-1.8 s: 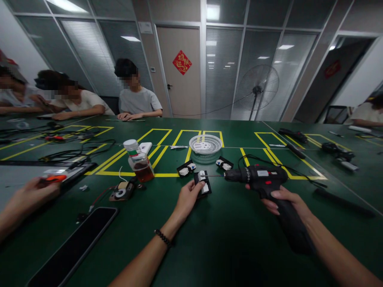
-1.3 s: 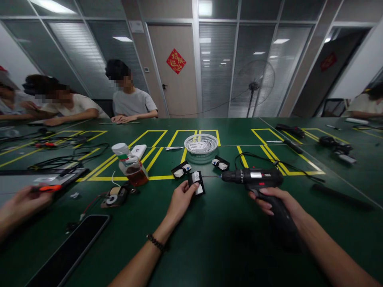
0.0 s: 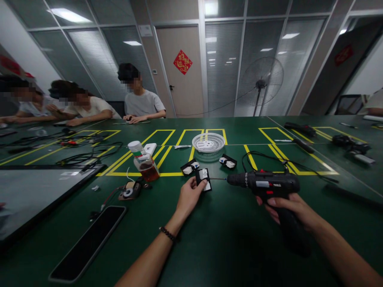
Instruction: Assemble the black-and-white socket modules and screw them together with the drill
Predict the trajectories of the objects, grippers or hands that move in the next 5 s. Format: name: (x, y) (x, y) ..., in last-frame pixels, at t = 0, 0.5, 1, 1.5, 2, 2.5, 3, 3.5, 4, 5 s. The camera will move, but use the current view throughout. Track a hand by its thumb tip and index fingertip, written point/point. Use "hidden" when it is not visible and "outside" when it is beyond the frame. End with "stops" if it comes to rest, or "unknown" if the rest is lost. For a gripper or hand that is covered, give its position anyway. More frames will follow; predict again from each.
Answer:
left hand: (206, 180)/(204, 176) (207, 182)/(202, 177) (206, 182)/(198, 173) (206, 182)/(196, 172) (206, 182)/(199, 173) (206, 182)/(200, 174) (206, 182)/(200, 174) (206, 182)/(200, 175) (206, 183)/(197, 173) (207, 183)/(196, 173)
right hand: (269, 200)/(261, 200) (268, 201)/(259, 200) (264, 200)/(256, 202) (262, 201)/(253, 203) (262, 201)/(257, 206) (262, 200)/(257, 207) (261, 201)/(257, 208) (261, 200)/(257, 207) (262, 195)/(258, 205) (260, 195)/(255, 203)

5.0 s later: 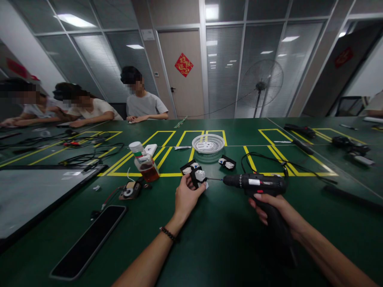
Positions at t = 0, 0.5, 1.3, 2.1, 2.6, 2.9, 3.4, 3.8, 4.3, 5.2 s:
left hand: (205, 183)/(195, 173) (205, 183)/(195, 174) (204, 183)/(195, 174) (204, 183)/(195, 174) (204, 182)/(196, 174) (204, 182)/(196, 174) (204, 182)/(196, 174) (204, 182)/(196, 175) (202, 180)/(200, 176) (202, 179)/(207, 179)

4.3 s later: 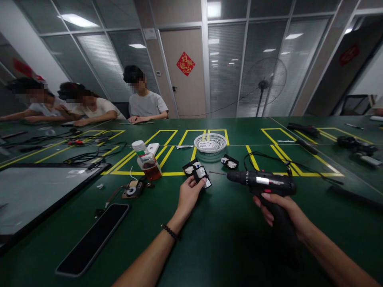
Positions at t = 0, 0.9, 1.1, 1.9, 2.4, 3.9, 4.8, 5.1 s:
black cordless drill: (271, 185) (273, 185) (272, 186) (268, 189) (267, 189) (268, 194) (261, 194) (262, 195)
left hand: (205, 179)/(203, 175) (205, 179)/(210, 179) (206, 179)/(207, 176) (207, 180)/(204, 173) (206, 181)/(203, 173) (205, 182)/(195, 171) (202, 181)/(190, 170) (203, 181)/(191, 170)
right hand: (264, 194)/(258, 204) (267, 195)/(256, 198) (266, 197)/(256, 203) (262, 202)/(254, 208) (261, 201)/(254, 209) (260, 210)/(250, 206) (253, 205)/(250, 214) (255, 206)/(251, 216)

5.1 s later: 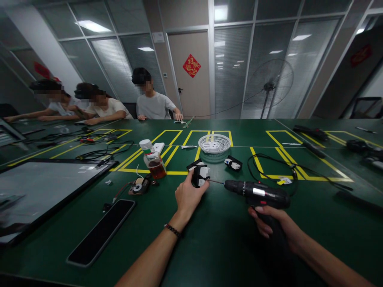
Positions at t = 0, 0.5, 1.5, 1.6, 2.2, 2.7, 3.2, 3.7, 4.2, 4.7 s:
black cordless drill: (265, 196) (268, 194) (270, 195) (270, 194) (270, 193) (271, 193) (270, 192) (273, 190) (273, 186) (273, 184)
black-and-white socket module: (202, 175) (203, 175) (205, 178) (205, 178) (205, 177) (205, 177) (205, 178) (204, 177) (210, 181) (212, 185)
left hand: (206, 180)/(194, 169) (208, 181)/(196, 170) (210, 183)/(199, 174) (210, 183)/(199, 173) (209, 183)/(199, 173) (209, 183)/(199, 173) (210, 181)/(204, 173) (207, 177)/(208, 176) (210, 178)/(214, 179) (216, 196)/(211, 176)
right hand: (258, 206)/(254, 216) (261, 206)/(257, 215) (263, 208)/(260, 216) (263, 207)/(260, 215) (263, 207)/(260, 215) (263, 207)/(260, 215) (264, 205)/(257, 212) (268, 203)/(261, 210) (268, 192)/(262, 190) (271, 187)/(265, 187)

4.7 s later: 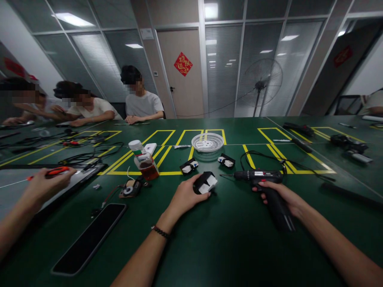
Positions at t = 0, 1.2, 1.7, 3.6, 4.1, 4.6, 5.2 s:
black-and-white socket module: (205, 183) (205, 175) (205, 176) (215, 181) (215, 181) (214, 180) (212, 179)
left hand: (209, 194)/(204, 175) (203, 177)/(204, 178) (203, 178)/(205, 177) (214, 181)/(216, 181) (213, 180)/(216, 182) (212, 180)/(215, 181) (211, 180)/(213, 180)
right hand: (262, 183)/(257, 183) (264, 236)/(256, 231) (239, 212)/(237, 215) (222, 190)/(220, 190) (223, 189)/(220, 191) (221, 191)/(220, 192) (221, 194)/(217, 194)

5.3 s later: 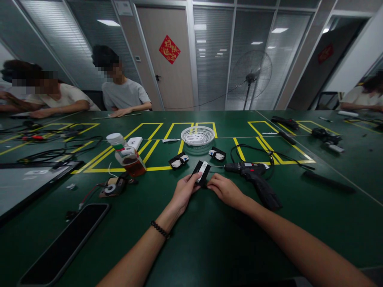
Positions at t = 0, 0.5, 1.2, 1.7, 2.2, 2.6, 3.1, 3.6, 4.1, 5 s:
left hand: (201, 174)/(203, 174) (200, 173)/(202, 173) (209, 180)/(208, 176) (209, 182)/(209, 177) (209, 180)/(208, 175) stops
right hand: (211, 187)/(208, 187) (209, 189)/(209, 187) (214, 179)/(214, 178) (214, 178)/(215, 177) (214, 179)/(215, 176) (214, 179)/(214, 178) (215, 180)/(210, 175) (215, 181)/(208, 176) (215, 179)/(210, 175) (215, 181)/(207, 173)

